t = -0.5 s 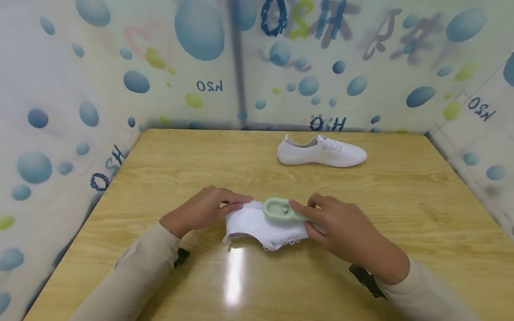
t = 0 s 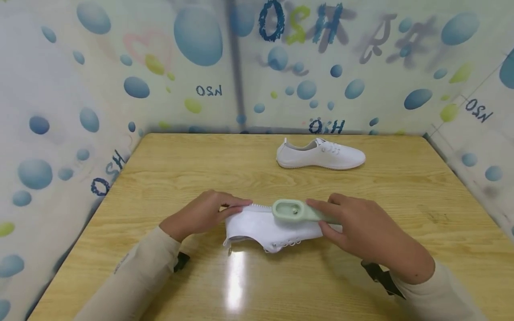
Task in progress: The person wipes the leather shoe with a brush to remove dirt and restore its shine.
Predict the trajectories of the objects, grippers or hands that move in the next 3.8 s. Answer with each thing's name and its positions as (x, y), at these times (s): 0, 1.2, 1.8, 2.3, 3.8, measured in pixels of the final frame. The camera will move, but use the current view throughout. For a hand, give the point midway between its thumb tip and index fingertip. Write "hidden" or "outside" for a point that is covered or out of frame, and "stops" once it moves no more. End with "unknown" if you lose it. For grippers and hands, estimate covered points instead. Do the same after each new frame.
white lace-up shoe: (271, 230) (270, 234) (269, 231) (269, 230) (233, 188)
pale green shoe brush: (299, 212) (271, 221) (295, 220) (299, 216) (322, 182)
left hand: (242, 208) (241, 208) (241, 208) (241, 207) (191, 184)
right hand: (308, 215) (284, 226) (306, 222) (309, 219) (332, 192)

